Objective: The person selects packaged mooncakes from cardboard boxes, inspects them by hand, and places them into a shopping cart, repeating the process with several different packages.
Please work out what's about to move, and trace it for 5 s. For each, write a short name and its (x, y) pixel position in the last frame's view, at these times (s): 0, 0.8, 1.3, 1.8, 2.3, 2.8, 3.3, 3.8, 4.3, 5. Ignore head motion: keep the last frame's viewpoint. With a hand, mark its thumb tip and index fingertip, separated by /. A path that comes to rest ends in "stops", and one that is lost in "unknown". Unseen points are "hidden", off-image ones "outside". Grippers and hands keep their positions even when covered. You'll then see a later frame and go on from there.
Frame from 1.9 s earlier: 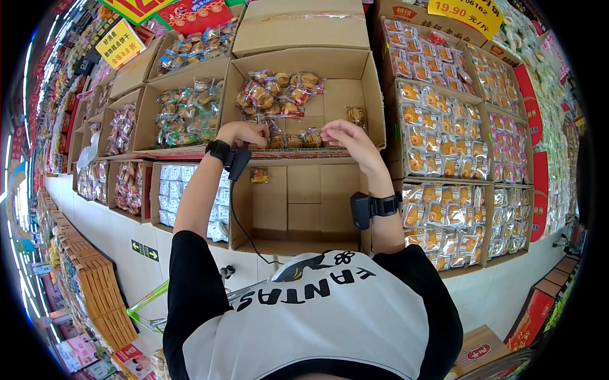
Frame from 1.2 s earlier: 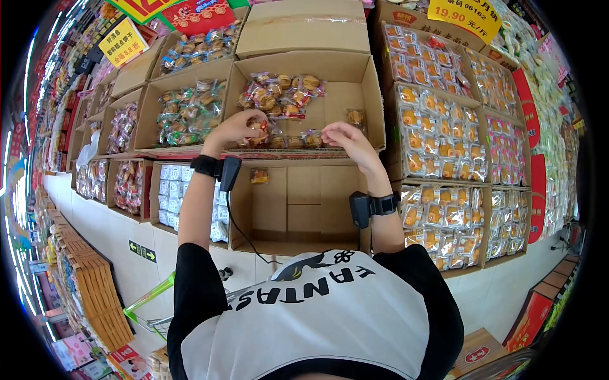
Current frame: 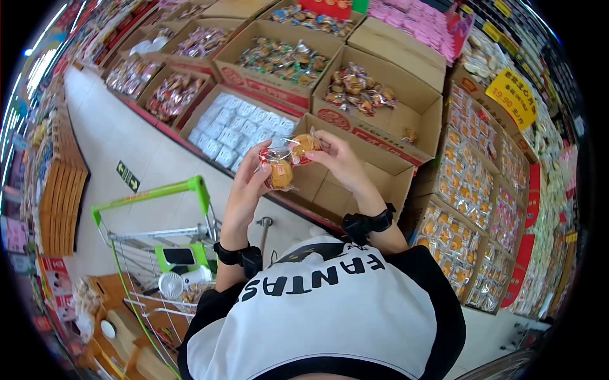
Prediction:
mooncake in clear and red wrapper: (279, 172) (213, 225) (205, 243) (192, 253) (184, 271) (178, 313) (209, 354) (215, 367) hidden hidden
mooncake in clear and red wrapper: (304, 147) (238, 198) (221, 215) (203, 230) (184, 255) (170, 306) (204, 349) (206, 367) hidden hidden
left hand: (268, 163)/(270, 141) (199, 235)/(195, 213) (192, 250)/(187, 235) (184, 263)/(178, 254) (177, 280)/(173, 270) (174, 321)/(165, 312) (207, 363)/(201, 355) (212, 374)/(209, 365) (223, 364)/(219, 359) (176, 305)/(174, 297)
right hand: (307, 152)/(303, 139) (243, 200)/(237, 189) (226, 206)/(218, 204) (207, 232)/(203, 221) (190, 267)/(185, 243) (187, 322)/(167, 298) (215, 351)/(201, 343) (213, 368)/(208, 365) (216, 347)/(215, 346) (210, 301)/(203, 300)

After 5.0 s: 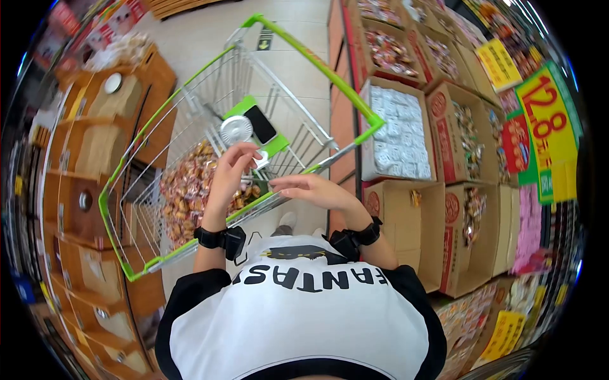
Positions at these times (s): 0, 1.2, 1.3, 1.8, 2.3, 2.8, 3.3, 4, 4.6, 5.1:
left hand: (250, 153)/(258, 147) (392, 181)/(397, 184) (396, 182)/(403, 185) (427, 211)/(430, 217) (436, 224)/(437, 231) (448, 220)/(449, 227) (470, 235)/(468, 241) (462, 244)/(456, 241) (453, 244)/(447, 242) (460, 243)/(453, 243)
right hand: (283, 191)/(272, 181) (447, 213)/(441, 200) (457, 223)/(453, 210) (494, 301)/(495, 291) (485, 316)/(487, 307) (485, 292)/(484, 286) (479, 265)/(477, 264) (460, 257)/(453, 265) stops

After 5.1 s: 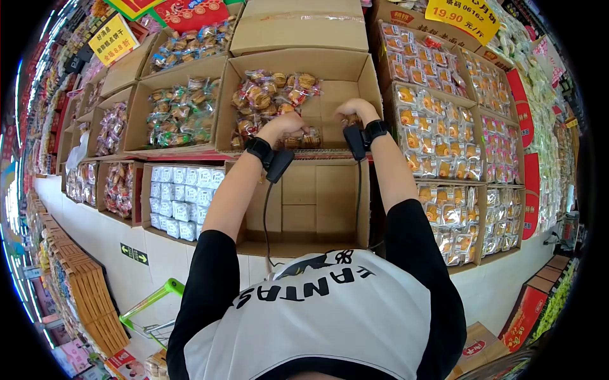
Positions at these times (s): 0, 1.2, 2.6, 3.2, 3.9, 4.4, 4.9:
mooncake in clear and red wrapper: (350, 119) (257, 208) (205, 321) (203, 337) (205, 359) (228, 370) (262, 378)
mooncake in clear and red wrapper: (293, 138) (189, 219) (206, 305) (209, 323) (215, 354) (237, 367) (267, 376)
left hand: (305, 122)/(307, 132) (153, 274)/(162, 243) (192, 323)/(189, 319) (188, 335)/(186, 329) (203, 366)/(202, 364) (238, 376)/(232, 378) outside
right hand: (332, 115)/(343, 122) (294, 173)/(276, 184) (210, 313)/(201, 299) (217, 346)/(188, 323) (218, 364)/(196, 351) (232, 374)/(222, 366) (259, 375)/(253, 373)

